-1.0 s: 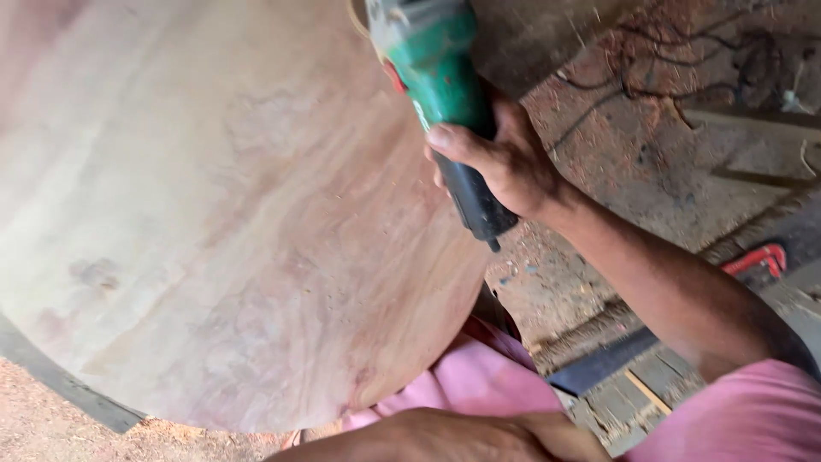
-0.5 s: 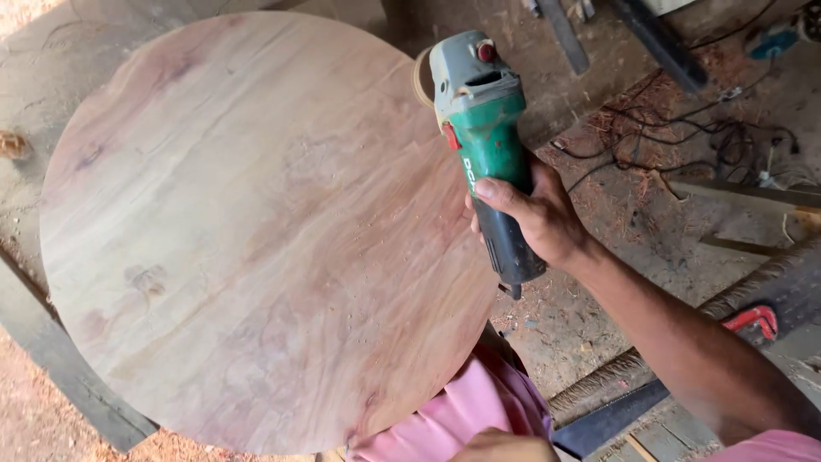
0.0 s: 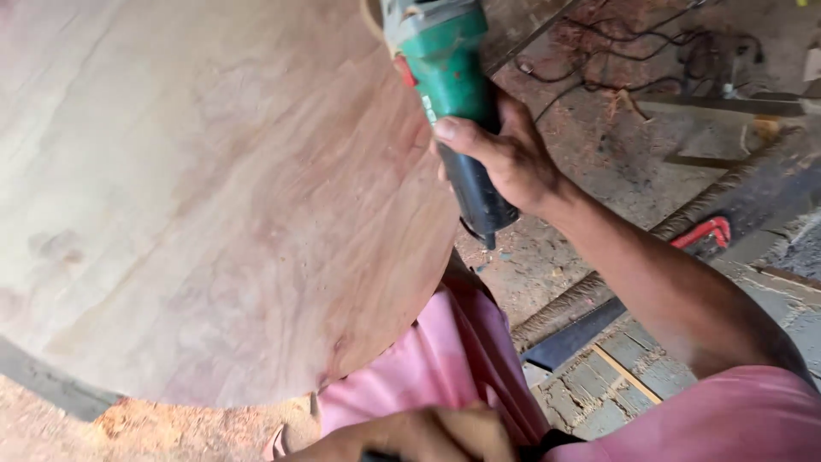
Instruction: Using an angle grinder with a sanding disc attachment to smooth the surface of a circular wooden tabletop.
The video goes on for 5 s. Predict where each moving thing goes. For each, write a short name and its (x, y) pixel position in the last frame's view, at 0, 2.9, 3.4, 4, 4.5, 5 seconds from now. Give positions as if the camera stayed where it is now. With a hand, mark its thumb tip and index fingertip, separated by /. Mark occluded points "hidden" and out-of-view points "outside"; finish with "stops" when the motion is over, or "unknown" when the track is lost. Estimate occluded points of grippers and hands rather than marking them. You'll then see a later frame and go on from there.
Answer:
green angle grinder with sanding disc: (452, 87) (437, 89) (434, 86) (443, 93) (413, 77) (366, 90)
right hand: (442, 130)/(435, 116) (426, 138)/(422, 126) (429, 138)/(422, 122) (434, 138)/(428, 121) (410, 141)/(411, 116) (372, 147)/(368, 109)

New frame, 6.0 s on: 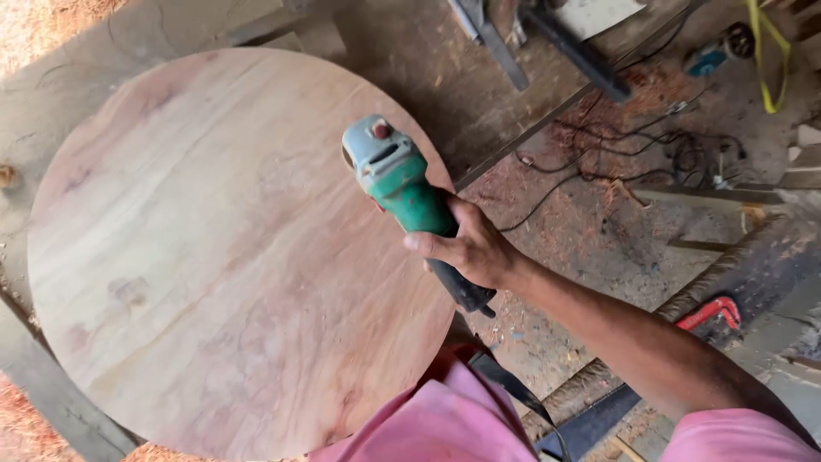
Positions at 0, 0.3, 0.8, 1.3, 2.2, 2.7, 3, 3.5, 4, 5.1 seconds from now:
green angle grinder with sanding disc: (413, 205) (418, 208) (320, 269) (264, 308) (162, 441) (196, 382) (218, 356) (253, 311) (293, 270) (379, 188)
left hand: outside (405, 433)/(405, 413) (311, 277)/(334, 269) (241, 314)/(252, 291) (127, 458)/(142, 428) (169, 394)/(179, 368) (201, 360)/(211, 337) (237, 312)/(242, 292) (279, 267)/(282, 251) (366, 174)/(362, 170)
right hand: (412, 238)/(406, 214) (413, 245)/(413, 229) (340, 294)/(341, 287) (286, 330)/(289, 308) (194, 459)/(196, 426) (224, 409)/(225, 371) (233, 387)/(235, 349) (266, 346)/(280, 308) (302, 308)/(322, 277) (390, 219)/(399, 205)

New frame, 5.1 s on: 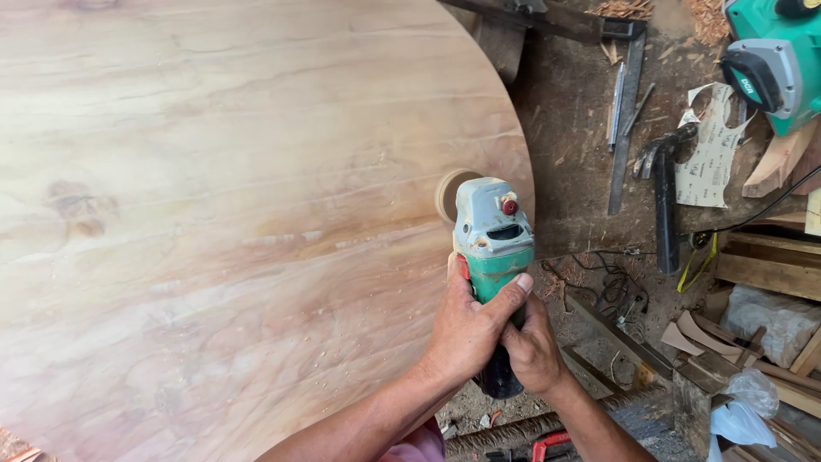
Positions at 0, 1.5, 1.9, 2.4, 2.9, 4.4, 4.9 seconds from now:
green angle grinder with sanding disc: (496, 275) (415, 312) (363, 337) (304, 357) (117, 434) (362, 366) (442, 334)
left hand: (523, 280)/(487, 245) (434, 323)/(414, 282) (381, 345)/(371, 310) (313, 368)/(308, 327) (119, 446)/(146, 392) (383, 375)/(366, 335) (463, 342)/(432, 301)
right hand: (493, 313)/(483, 282) (414, 356)/(415, 320) (358, 389)/(367, 326) (303, 408)/(309, 349) outside/(135, 414) (362, 416)/(367, 352) (445, 380)/(441, 335)

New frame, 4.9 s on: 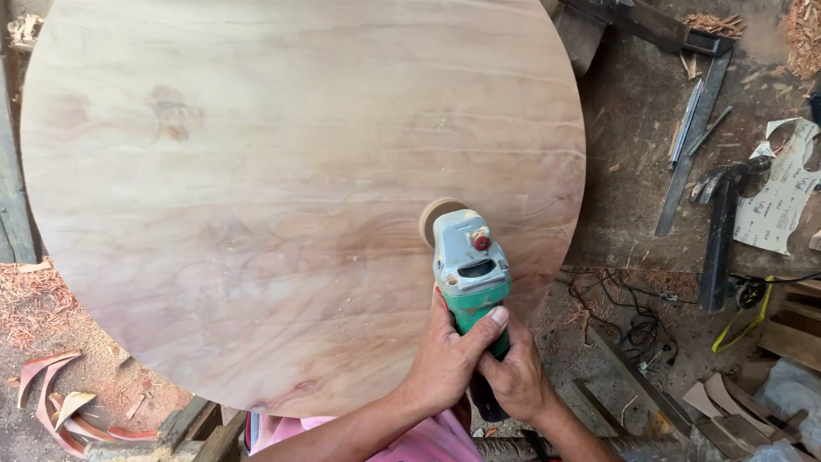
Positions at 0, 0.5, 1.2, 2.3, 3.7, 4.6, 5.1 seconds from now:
green angle grinder with sanding disc: (475, 303) (538, 299) (570, 308) (332, 327) (274, 368) (413, 343) (485, 338)
left hand: (498, 312)/(472, 270) (568, 309)/(534, 266) (603, 326)/(573, 285) (333, 347)/(330, 299) (277, 388)/(282, 343) (424, 359)/(407, 307) (510, 355)/(482, 305)
right hand: (468, 346)/(471, 307) (534, 340)/(525, 299) (551, 344)/(544, 317) (328, 372)/(345, 329) (274, 416)/(288, 365) (402, 388)/(416, 341) (478, 383)/(479, 336)

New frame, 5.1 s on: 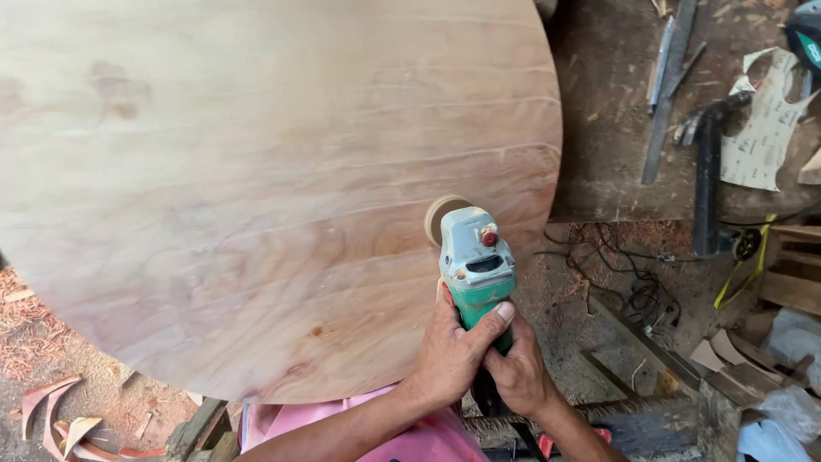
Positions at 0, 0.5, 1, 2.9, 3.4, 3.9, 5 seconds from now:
green angle grinder with sanding disc: (480, 298) (551, 293) (510, 328) (377, 342) (346, 339) (249, 394) (297, 383)
left hand: (504, 309)/(475, 265) (580, 306)/(550, 268) (529, 346)/(500, 300) unknown
right hand: (475, 343)/(475, 300) (535, 329)/(533, 302) (498, 360)/(494, 334) (361, 376)/(366, 354) (326, 390)/(336, 370) (244, 443)/(270, 387) (277, 444)/(310, 364)

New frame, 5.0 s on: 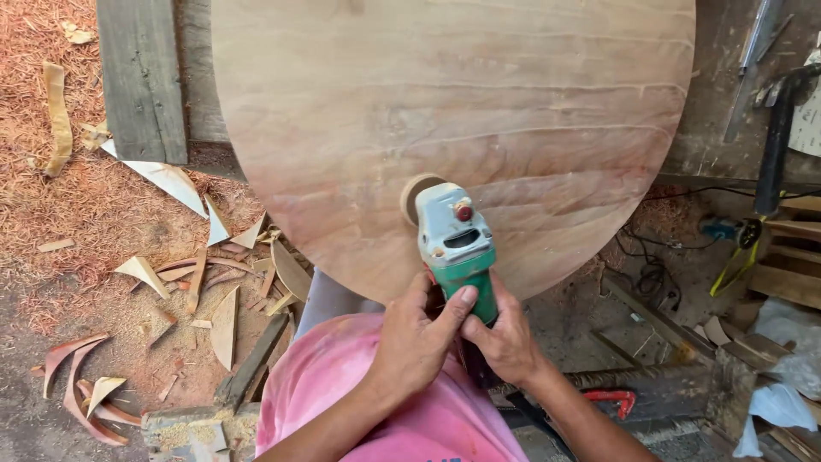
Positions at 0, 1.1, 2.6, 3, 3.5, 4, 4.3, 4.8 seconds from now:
green angle grinder with sanding disc: (463, 275) (621, 242) (413, 328) (356, 346) (464, 353) (565, 332) (592, 329) (536, 376)
left hand: (468, 292)/(455, 279) (645, 251)/(596, 260) (424, 352)/(415, 321) (364, 372)/(354, 333) (474, 372)/(454, 337) (579, 350)/(553, 324) (609, 343)/(572, 326) (549, 395)/(529, 379)
right hand: (463, 318)/(458, 268) (622, 273)/(594, 245) (421, 374)/(420, 323) (375, 395)/(372, 313) (468, 394)/(461, 341) (573, 370)/(546, 322) (594, 362)/(568, 322) (534, 414)/(517, 370)

